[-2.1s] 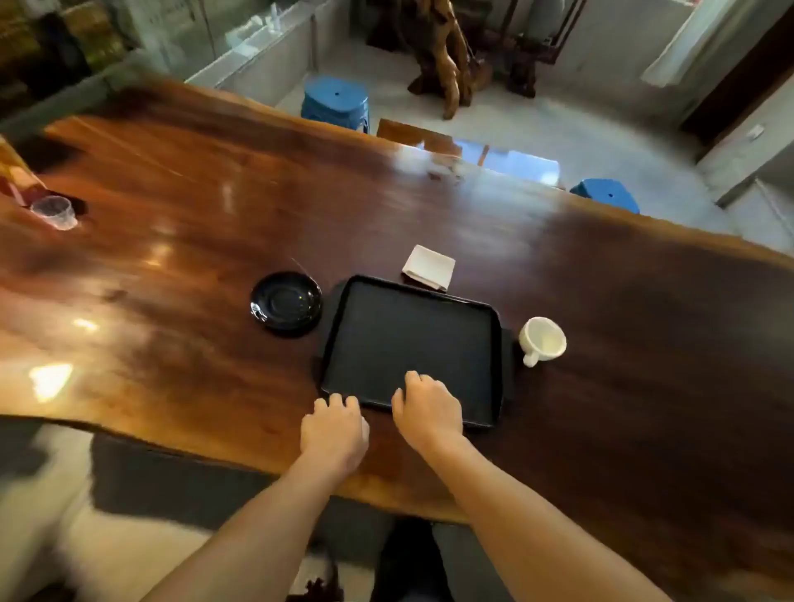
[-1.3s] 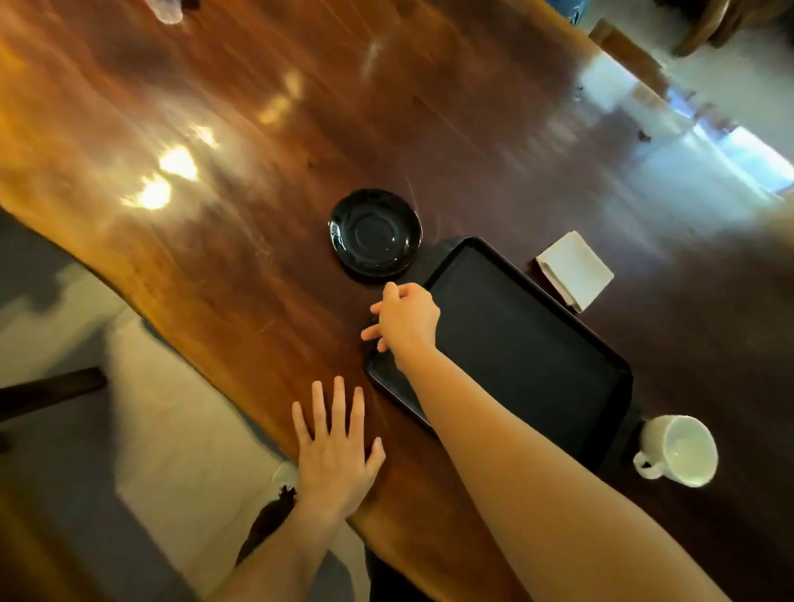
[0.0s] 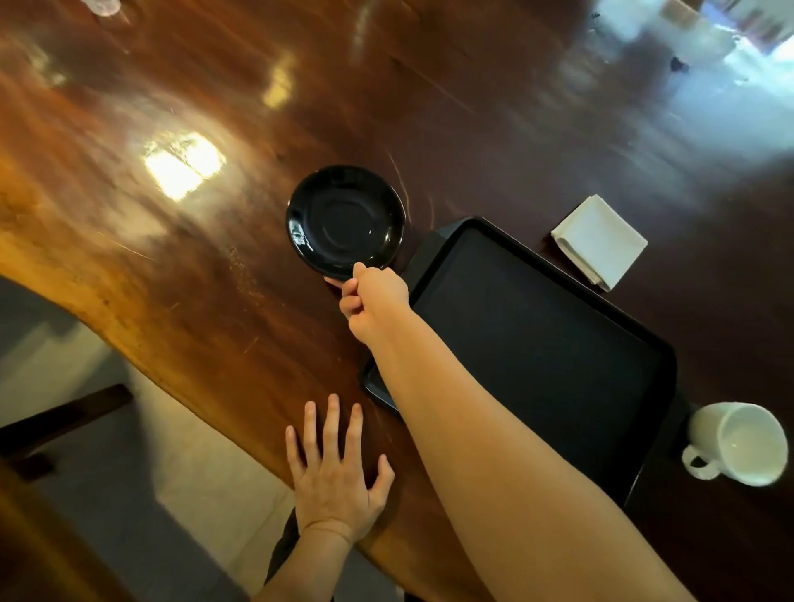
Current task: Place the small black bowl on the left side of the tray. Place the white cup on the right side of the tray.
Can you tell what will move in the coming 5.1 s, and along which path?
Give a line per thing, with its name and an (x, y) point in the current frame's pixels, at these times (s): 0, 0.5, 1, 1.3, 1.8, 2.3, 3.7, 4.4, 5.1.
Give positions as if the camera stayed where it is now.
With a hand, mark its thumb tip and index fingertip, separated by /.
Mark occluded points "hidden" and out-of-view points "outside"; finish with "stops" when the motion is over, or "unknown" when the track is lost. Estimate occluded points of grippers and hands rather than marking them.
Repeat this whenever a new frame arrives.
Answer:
small black bowl: (346, 221) (478, 275) (511, 306) (499, 293) (491, 290) stops
white cup: (738, 443) (738, 443) (738, 443) (738, 443) (738, 443) (738, 443) (738, 443) (746, 439) (734, 387)
left hand: (385, 464)/(357, 412) (382, 460)/(352, 410) (398, 433)/(357, 399) (394, 434)/(354, 402) stops
right hand: (358, 275)/(355, 267) (474, 337)/(469, 325) (509, 363)/(503, 350) (501, 348)/(494, 337) (497, 342)/(491, 331) (508, 348)/(500, 348) (710, 462)/(688, 464) (713, 459)/(693, 452) (705, 427)/(682, 424)

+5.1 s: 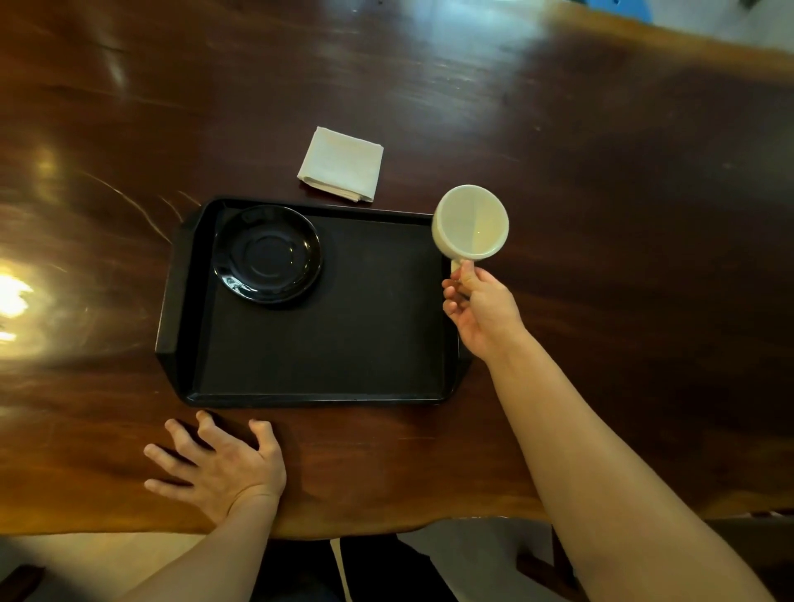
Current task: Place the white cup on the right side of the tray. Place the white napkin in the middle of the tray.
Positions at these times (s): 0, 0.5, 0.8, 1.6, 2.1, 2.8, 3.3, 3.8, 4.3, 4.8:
white cup: (470, 223) (406, 240) (397, 247) (396, 253) stops
folded white napkin: (341, 164) (341, 164) (341, 164) (341, 164) (341, 164) (341, 164) (334, 157) (322, 162) (327, 161) (316, 181)
right hand: (463, 264)/(448, 271) (408, 279)/(393, 290) (399, 285)/(385, 295) (394, 289)/(381, 301) (409, 304)/(410, 298) (357, 178)/(372, 186) (347, 174)/(374, 160) (324, 168)/(355, 174) (347, 177)/(358, 163) (334, 205)/(335, 161)

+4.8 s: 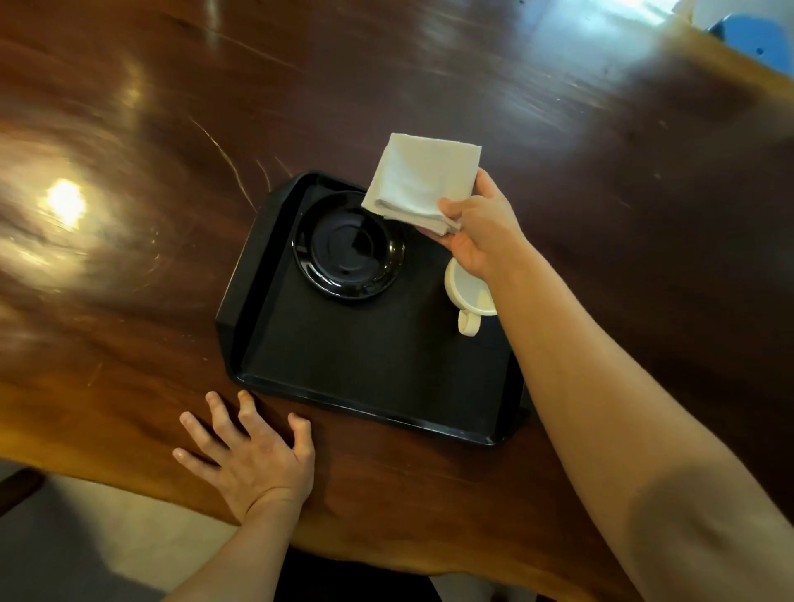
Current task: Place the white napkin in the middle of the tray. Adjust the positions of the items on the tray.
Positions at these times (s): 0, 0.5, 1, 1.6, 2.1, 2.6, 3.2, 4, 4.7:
folded white napkin: (423, 181) (401, 286) (396, 353) (398, 360) (400, 359) (398, 356) (392, 345) stops
right hand: (436, 212)/(448, 164) (417, 313)/(429, 258) (412, 376)/(423, 328) (414, 381)/(429, 347) (457, 390)/(474, 358) (395, 381)/(403, 343) (405, 373)/(391, 336) (419, 364)/(395, 321) (472, 320)/(467, 322)

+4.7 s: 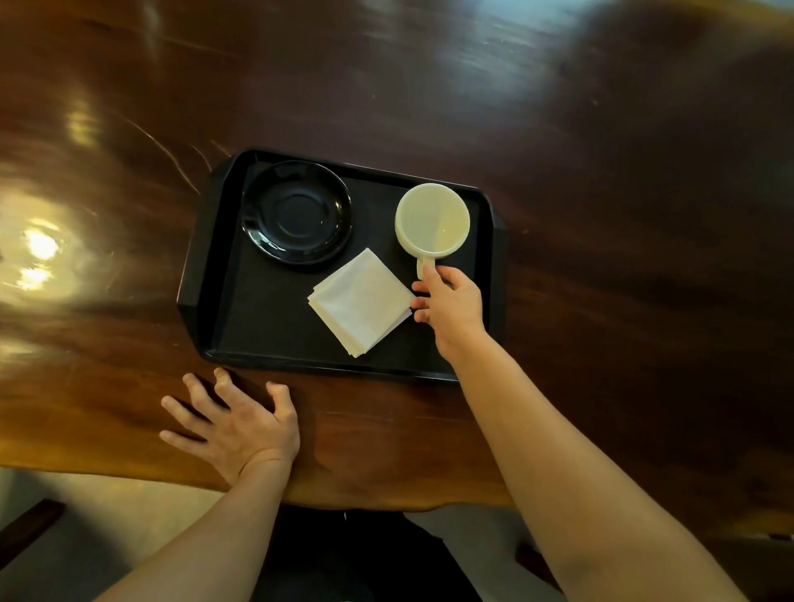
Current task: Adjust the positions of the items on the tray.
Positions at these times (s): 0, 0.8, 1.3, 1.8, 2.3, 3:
small black bowl: (296, 212) (296, 212) (296, 212) (296, 212) (296, 212) (284, 200)
white cup: (432, 222) (451, 214) (460, 213) stops
right hand: (427, 265)/(425, 269) (443, 255)/(437, 263) (448, 256)/(445, 261) (373, 286)/(371, 288) (326, 255)/(319, 262) (318, 247)/(314, 253)

